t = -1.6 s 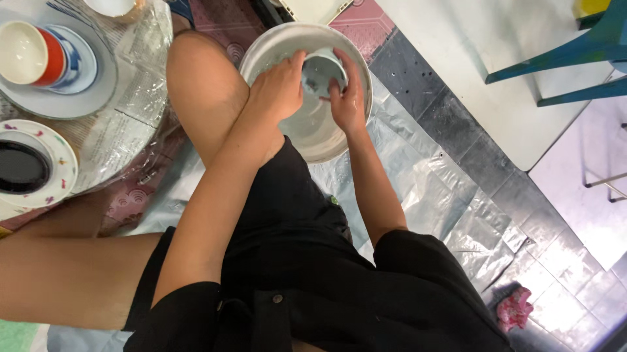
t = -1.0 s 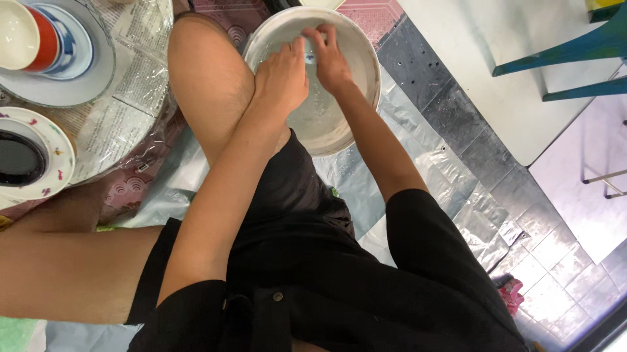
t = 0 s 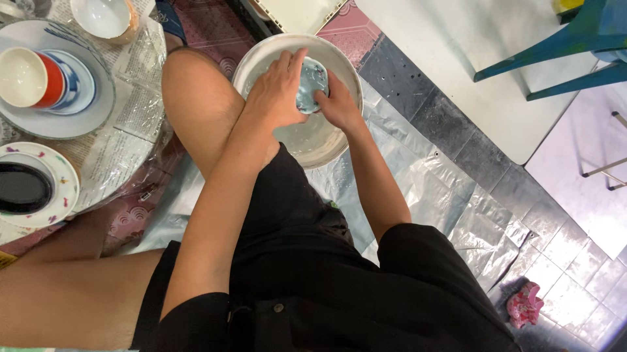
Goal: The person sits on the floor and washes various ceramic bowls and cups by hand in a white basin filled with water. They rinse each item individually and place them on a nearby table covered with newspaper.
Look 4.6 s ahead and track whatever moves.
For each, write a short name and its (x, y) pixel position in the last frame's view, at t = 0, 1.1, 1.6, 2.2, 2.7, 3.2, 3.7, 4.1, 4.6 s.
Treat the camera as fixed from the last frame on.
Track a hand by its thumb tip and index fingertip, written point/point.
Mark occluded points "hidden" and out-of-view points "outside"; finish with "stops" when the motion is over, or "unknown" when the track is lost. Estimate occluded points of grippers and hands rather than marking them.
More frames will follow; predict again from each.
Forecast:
left hand: (302, 118)/(303, 47) (304, 110)/(303, 46) (299, 116)/(299, 55) (305, 62)/(287, 25) (299, 62)/(286, 28) (301, 64)/(288, 30) (303, 63)/(291, 34) (304, 62)/(291, 32) (306, 54)/(291, 38)
right hand: (316, 90)/(316, 70) (295, 116)/(301, 76) (314, 113)/(306, 102) (306, 59)/(297, 64) (278, 99)/(278, 84) (289, 88)/(291, 80) (291, 87)/(288, 84) (303, 72)/(293, 80) (298, 75)/(280, 77)

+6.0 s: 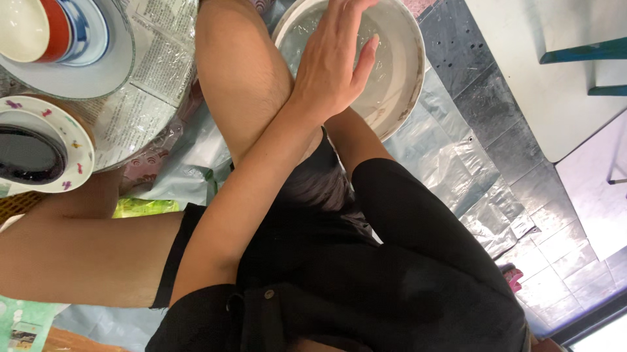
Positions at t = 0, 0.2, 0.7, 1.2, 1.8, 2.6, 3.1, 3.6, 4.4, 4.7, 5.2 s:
light blue floral bowl: hidden hidden (346, 79) (359, 58) (358, 49) (382, 75) (374, 78) (380, 75) (380, 76) (396, 73) (365, 81)
left hand: (372, 38)/outside (372, 34)/outside (365, 36)/(360, 0) (371, 46)/(377, 14) (353, 42)/(369, 13) (370, 41)/(360, 44) (368, 44)/(358, 47) (369, 41)/(359, 45) (380, 50)/(357, 54) (375, 56)/(371, 41) (303, 149)/(310, 118)
right hand: (300, 32)/(303, 31) (308, 40)/(309, 40) (352, 43)/(332, 48) (340, 59)/(350, 44) (350, 74)/(339, 68) (340, 114)/(357, 75) (345, 112)/(384, 62) (351, 119)/(362, 83) (376, 93)/(377, 83) (411, 84)/(402, 65) (387, 73)/(379, 62)

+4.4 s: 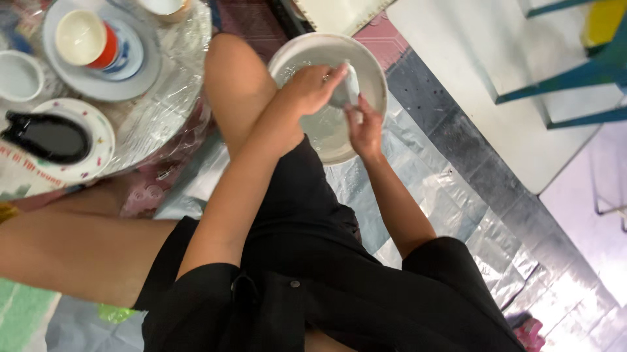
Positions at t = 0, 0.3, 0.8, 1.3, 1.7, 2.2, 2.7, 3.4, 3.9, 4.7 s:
light blue floral bowl: (345, 86) (361, 83) (343, 87) (339, 91) (347, 92) outside outside outside outside outside
white bowl with turquoise center: hidden outside hidden hidden hidden outside outside outside outside (331, 88)
left hand: (342, 66)/(327, 75) (336, 67)/(334, 59) (281, 120)/(283, 93) unknown
right hand: (347, 107)/(346, 99) (372, 95)/(364, 83) (352, 88)/(346, 82) (349, 87)/(346, 86) (360, 82)/(355, 81) outside outside outside outside (340, 87)/(338, 69)

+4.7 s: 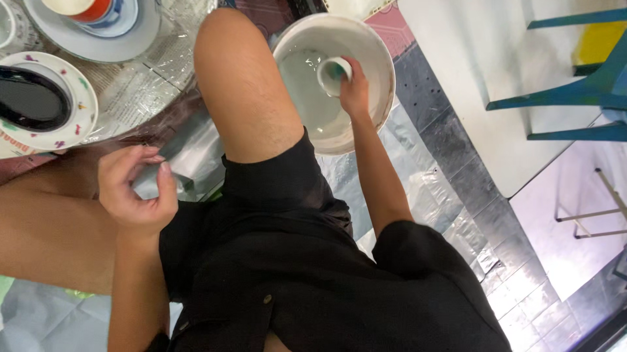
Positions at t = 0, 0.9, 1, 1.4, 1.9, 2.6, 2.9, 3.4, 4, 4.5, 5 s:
white bowl with turquoise center: (334, 75) (327, 84) (331, 83) (337, 96) (341, 104) (342, 108) (339, 114) (336, 104) (339, 108) hidden hidden
left hand: (162, 162)/(139, 149) (300, 131)/(305, 91) (320, 122)/(332, 65) (323, 125)/(344, 64) (330, 123)/(339, 82) (327, 132)/(338, 84) (329, 138)/(336, 89) (329, 132)/(342, 79) (326, 127)/(344, 85) (328, 105)/(346, 73) (326, 104)/(343, 79)
right hand: (344, 75)/(344, 56) (335, 92)/(329, 80) (338, 88)/(332, 75) (345, 96)/(339, 86) (343, 108)/(340, 91) (326, 141)/(326, 111) (326, 139)/(334, 107) (343, 128)/(343, 103) (354, 95)/(329, 83) (328, 78)/(323, 56) (298, 85)/(307, 58)

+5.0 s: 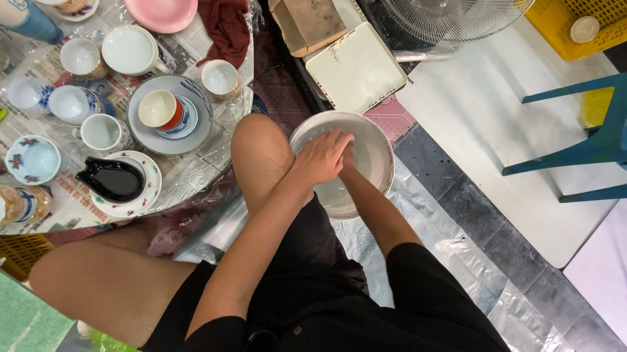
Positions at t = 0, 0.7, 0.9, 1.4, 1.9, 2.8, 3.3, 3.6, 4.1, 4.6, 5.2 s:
white bowl with turquoise center: hidden (344, 163) (346, 164) (354, 165) (359, 152) (355, 151) (349, 133) (331, 145) (340, 147) (353, 149) (357, 155)
left hand: (338, 159)/(350, 139) (338, 188)/(345, 137) (341, 195)/(346, 136) (349, 194)/(356, 134) (352, 177)/(364, 131) (349, 174)/(355, 130) (353, 142)/(350, 114) (349, 123)/(349, 100) (343, 129)/(350, 121) (350, 174)/(356, 124) (349, 174)/(360, 134)
right hand: (317, 149)/(323, 127) (332, 188)/(353, 130) (335, 193)/(354, 131) (341, 189)/(365, 137) (353, 175)/(358, 147) (345, 173)/(344, 162) (366, 134)/(349, 129) (329, 133)/(318, 134) (325, 149)/(326, 145) (348, 175)/(348, 167) (360, 180)/(350, 160)

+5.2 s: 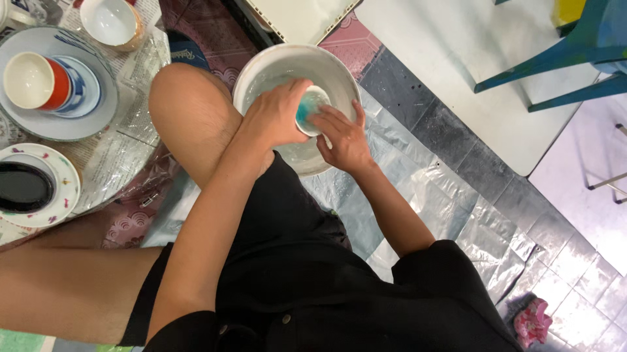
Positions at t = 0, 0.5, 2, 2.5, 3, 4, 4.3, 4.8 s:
white bowl with turquoise center: (312, 110) (319, 94) (321, 115) (328, 111) (326, 111) (323, 102) (266, 95) outside
left hand: (307, 134)/(310, 84) (319, 109)/(302, 65) (315, 139)/(322, 86) (320, 140)/(324, 88) (318, 139)/(321, 88) (315, 102)/(323, 82) (285, 127)/(246, 65) outside
right hand: (323, 137)/(306, 118) (325, 112)/(318, 100) (322, 139)/(313, 128) (320, 155)/(315, 121) (314, 153)/(314, 120) (337, 112)/(349, 84) (313, 111)/(318, 84) (172, 57)/outside

